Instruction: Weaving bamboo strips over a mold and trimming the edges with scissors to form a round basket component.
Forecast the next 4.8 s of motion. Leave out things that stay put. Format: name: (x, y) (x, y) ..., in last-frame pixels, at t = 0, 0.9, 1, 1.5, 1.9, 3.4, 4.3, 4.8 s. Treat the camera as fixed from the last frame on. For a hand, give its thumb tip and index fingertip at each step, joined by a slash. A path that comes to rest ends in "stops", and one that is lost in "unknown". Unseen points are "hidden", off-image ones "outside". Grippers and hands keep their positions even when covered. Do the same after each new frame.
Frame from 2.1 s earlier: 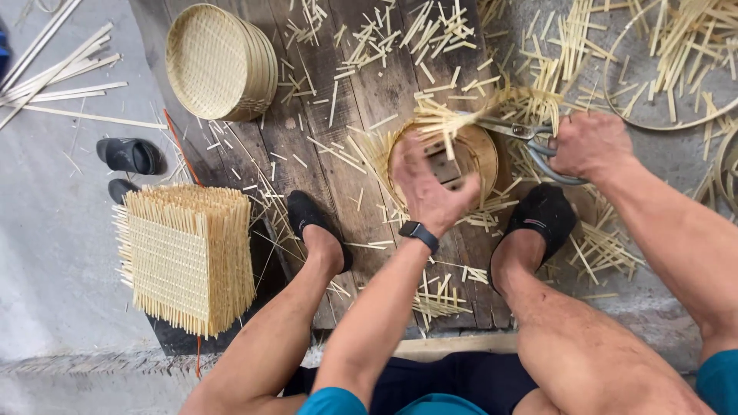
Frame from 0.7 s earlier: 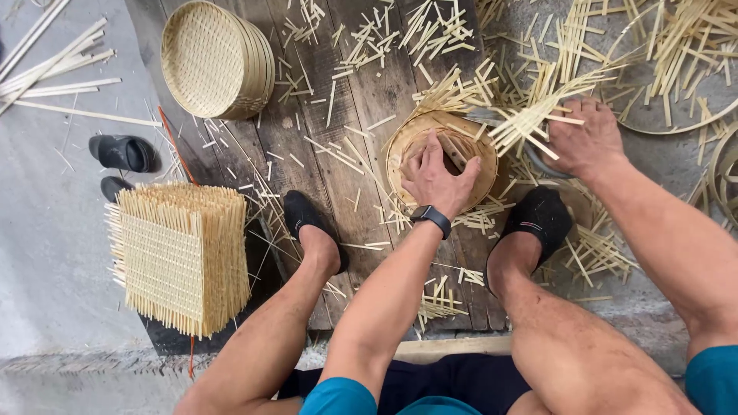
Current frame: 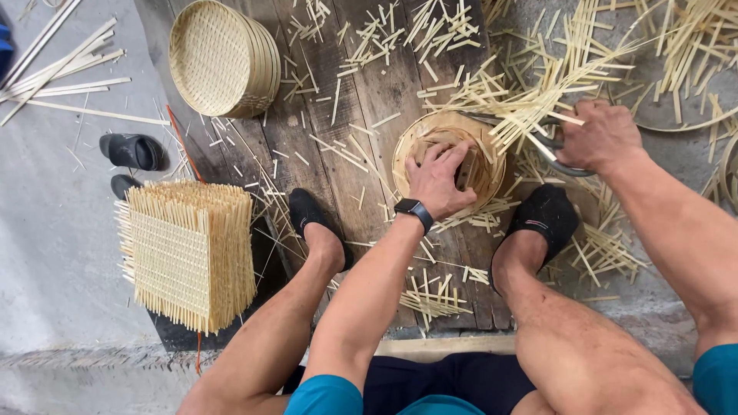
large metal scissors: (530, 130) (584, 83) (582, 89) (572, 100) stops
round wooden mold with handle: (451, 165) (455, 176) (454, 177) (467, 183) (463, 186) (470, 150) (476, 152) (452, 156)
round woven bamboo tray: (450, 166) (453, 177) (453, 177) (467, 182) (463, 185) (456, 145) (463, 140) (440, 146)
left hand: (471, 197)/(469, 143) (462, 160)/(461, 136) (439, 129)/(430, 112) (479, 130)/(473, 127) (433, 126)/(433, 121) (431, 190)/(423, 162) (426, 167)/(432, 148) (408, 155)/(411, 139)
right hand: (560, 147)/(578, 139) (572, 116)/(611, 121) (569, 130)/(635, 104) (511, 165)/(519, 167) (509, 173)/(526, 165) (463, 219)/(519, 112) (479, 167)/(486, 152) (437, 193)/(489, 125)

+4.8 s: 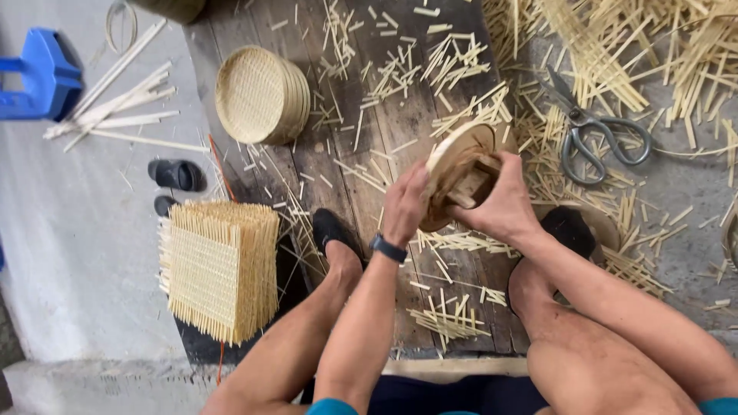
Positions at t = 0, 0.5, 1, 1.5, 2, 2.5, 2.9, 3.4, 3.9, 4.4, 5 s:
round wooden mold with handle: (464, 179) (456, 187) (443, 205) (443, 222) (532, 174) (471, 219) (456, 241) (465, 235) (404, 199) stops
round woven bamboo tray: (452, 168) (447, 177) (435, 193) (421, 214) (412, 215) (389, 167) (424, 158) (442, 165) (458, 176) (344, 91) (269, 99)
left hand: (422, 176)/(426, 162) (421, 156)/(426, 171) (418, 159)/(421, 172) (416, 171)/(418, 184) (362, 213)/(359, 207) (331, 200)/(335, 195) (379, 210)/(379, 207) (407, 219)/(403, 215) (426, 226)/(420, 223) (346, 151)/(361, 143) (285, 134)/(288, 125)
right hand: (448, 212)/(498, 152) (439, 224)/(478, 166) (428, 246)/(461, 184) (450, 259)/(462, 191) (567, 193)/(566, 162) (539, 236)/(540, 191) (496, 240)/(496, 213) (502, 200)/(510, 189) (507, 196)/(519, 198) (559, 230)/(559, 227) (576, 233)/(574, 233)

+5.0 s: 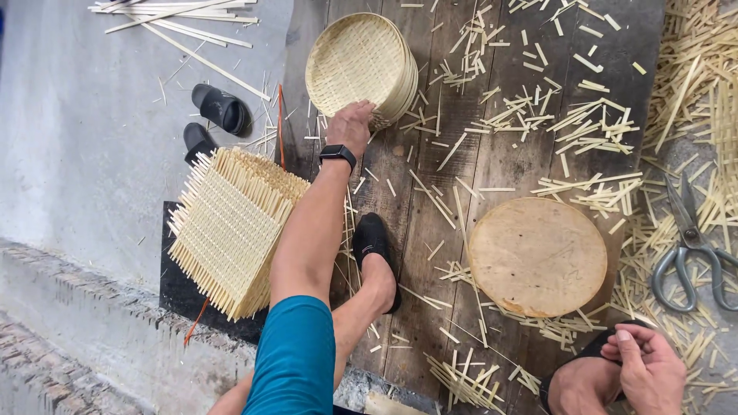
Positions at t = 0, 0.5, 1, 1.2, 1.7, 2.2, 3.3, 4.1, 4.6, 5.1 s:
woven bamboo mat: (227, 231) (227, 231) (225, 220) (182, 188) (256, 208) (261, 197) (527, 235) (515, 225) (561, 270) (561, 270)
thin bamboo hoop: hidden hidden hidden hidden hidden hidden hidden hidden (626, 247) (614, 278)
left hand: (364, 112)/(371, 104) (349, 149)/(319, 104) (257, 252)/(244, 223) (165, 205)/(172, 222) (294, 264)/(261, 217) (243, 246)/(239, 246) (453, 228)/(446, 218) (444, 221)/(412, 195) (486, 138)/(540, 176) (529, 187)/(522, 215)
right hand: (623, 333)/(619, 331) (601, 310)/(603, 301) (571, 283)/(556, 289) (584, 288)/(566, 289) (578, 294)/(565, 295) (575, 296)/(567, 297) (584, 254)/(606, 231) outside outside (734, 223)/(730, 270)

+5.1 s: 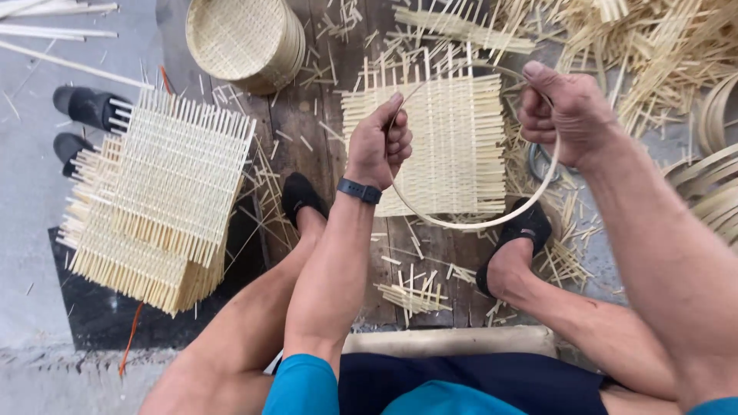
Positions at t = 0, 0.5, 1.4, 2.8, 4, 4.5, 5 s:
woven bamboo mat: (432, 141) (432, 141) (432, 141) (418, 128) (414, 129) (419, 120) (424, 134)
thin bamboo hoop: (473, 145) (439, 137) (421, 152) (426, 161) (414, 163) (419, 161) (422, 159)
left hand: (394, 95)/(396, 121) (359, 103)/(380, 118) (367, 159)/(359, 150) (416, 121)/(412, 104) (407, 108)/(395, 125) (363, 122)/(353, 120) (387, 113)/(366, 92)
right hand: (526, 68)/(535, 105) (509, 93)/(498, 120) (472, 141)/(475, 129) (395, 221)/(393, 178) (436, 99)/(442, 122) (379, 108)/(396, 115) (468, 65)/(471, 75)

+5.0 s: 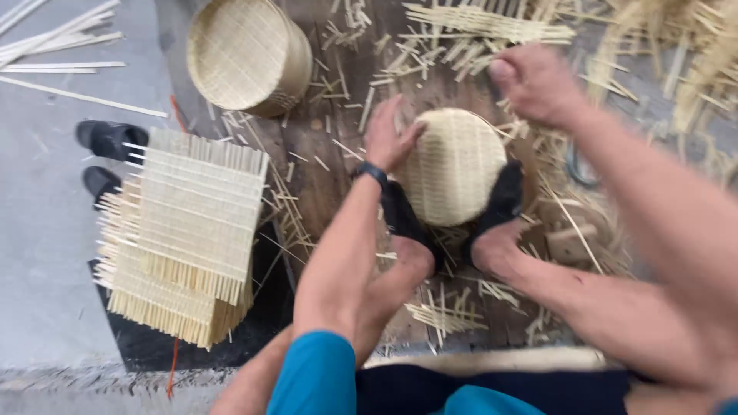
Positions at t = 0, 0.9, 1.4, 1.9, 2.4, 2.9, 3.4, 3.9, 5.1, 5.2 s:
large metal scissors: (580, 150) (581, 124) (670, 113) (556, 139) (558, 144) (579, 133) (576, 122) (578, 114) (561, 118) (567, 124)
round wooden mold with handle: hidden (460, 152) (477, 146) (466, 155) (500, 157) (511, 150) (513, 150) (518, 140) (506, 141) (501, 143)
woven bamboo mat: (450, 165) (459, 154) (480, 150) (470, 157) (502, 161) (509, 153) (510, 152) (516, 141) (504, 142) (499, 144)
thin bamboo hoop: (450, 166) (459, 155) (475, 151) (464, 157) (499, 161) (508, 152) (509, 151) (516, 141) (505, 142) (500, 144)
left hand: (408, 120)/(383, 101) (488, 144)/(433, 115) (487, 158)/(491, 112) (456, 176)/(450, 127) (533, 162)/(463, 137) (525, 166)/(492, 118) (526, 176)/(508, 107) (531, 168)/(485, 114) (533, 164)/(510, 123) (521, 169)/(509, 126)
right hand: (495, 64)/(500, 70) (582, 166)/(601, 148) (631, 135)/(643, 132) (537, 168)/(554, 184) (562, 173)/(599, 152) (598, 149)/(608, 137) (583, 140)/(613, 128) (576, 135)/(612, 119) (585, 152)/(601, 126) (602, 150)/(608, 141)

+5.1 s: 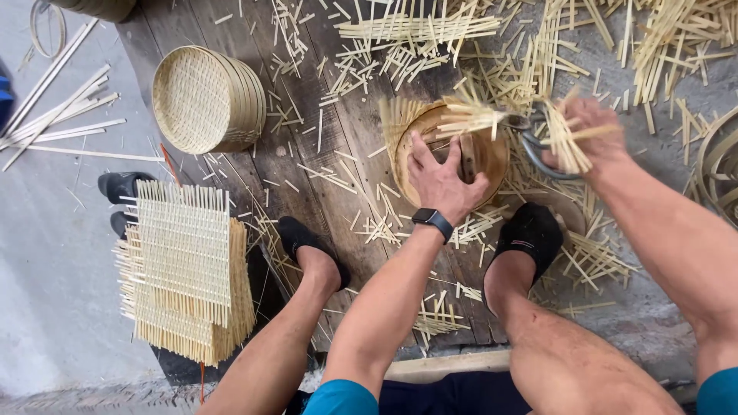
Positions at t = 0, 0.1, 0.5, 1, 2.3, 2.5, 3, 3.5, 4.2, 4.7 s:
large metal scissors: (521, 122) (532, 127) (533, 128) (525, 123) (567, 120) stops
round wooden mold with handle: (452, 157) (449, 159) (450, 162) (453, 162) (456, 189) (456, 189) (457, 184) (448, 172) (452, 177) (554, 176)
woven bamboo mat: (450, 158) (447, 160) (447, 163) (452, 163) (456, 190) (455, 190) (458, 185) (448, 173) (436, 167) (404, 174)
thin bamboo hoop: (451, 158) (448, 160) (449, 163) (452, 163) (456, 190) (455, 190) (458, 185) (448, 173) (441, 170) (404, 174)
left hand: (481, 178)/(455, 138) (472, 183)/(456, 141) (460, 201)/(469, 161) (482, 175)/(440, 128) (465, 134)/(454, 134) (461, 133)/(452, 131) (411, 178)/(406, 180) (431, 215)/(440, 212) (397, 186)/(401, 164) (346, 156)/(351, 172)
right hand: (561, 153)/(576, 123) (583, 147)/(590, 136) (565, 146)/(572, 134) (535, 144)/(570, 120) (498, 174)/(505, 172) (497, 171)/(505, 169) (505, 193)/(504, 195) (489, 203)/(485, 206) (444, 202)/(496, 158) (594, 200)/(564, 167)

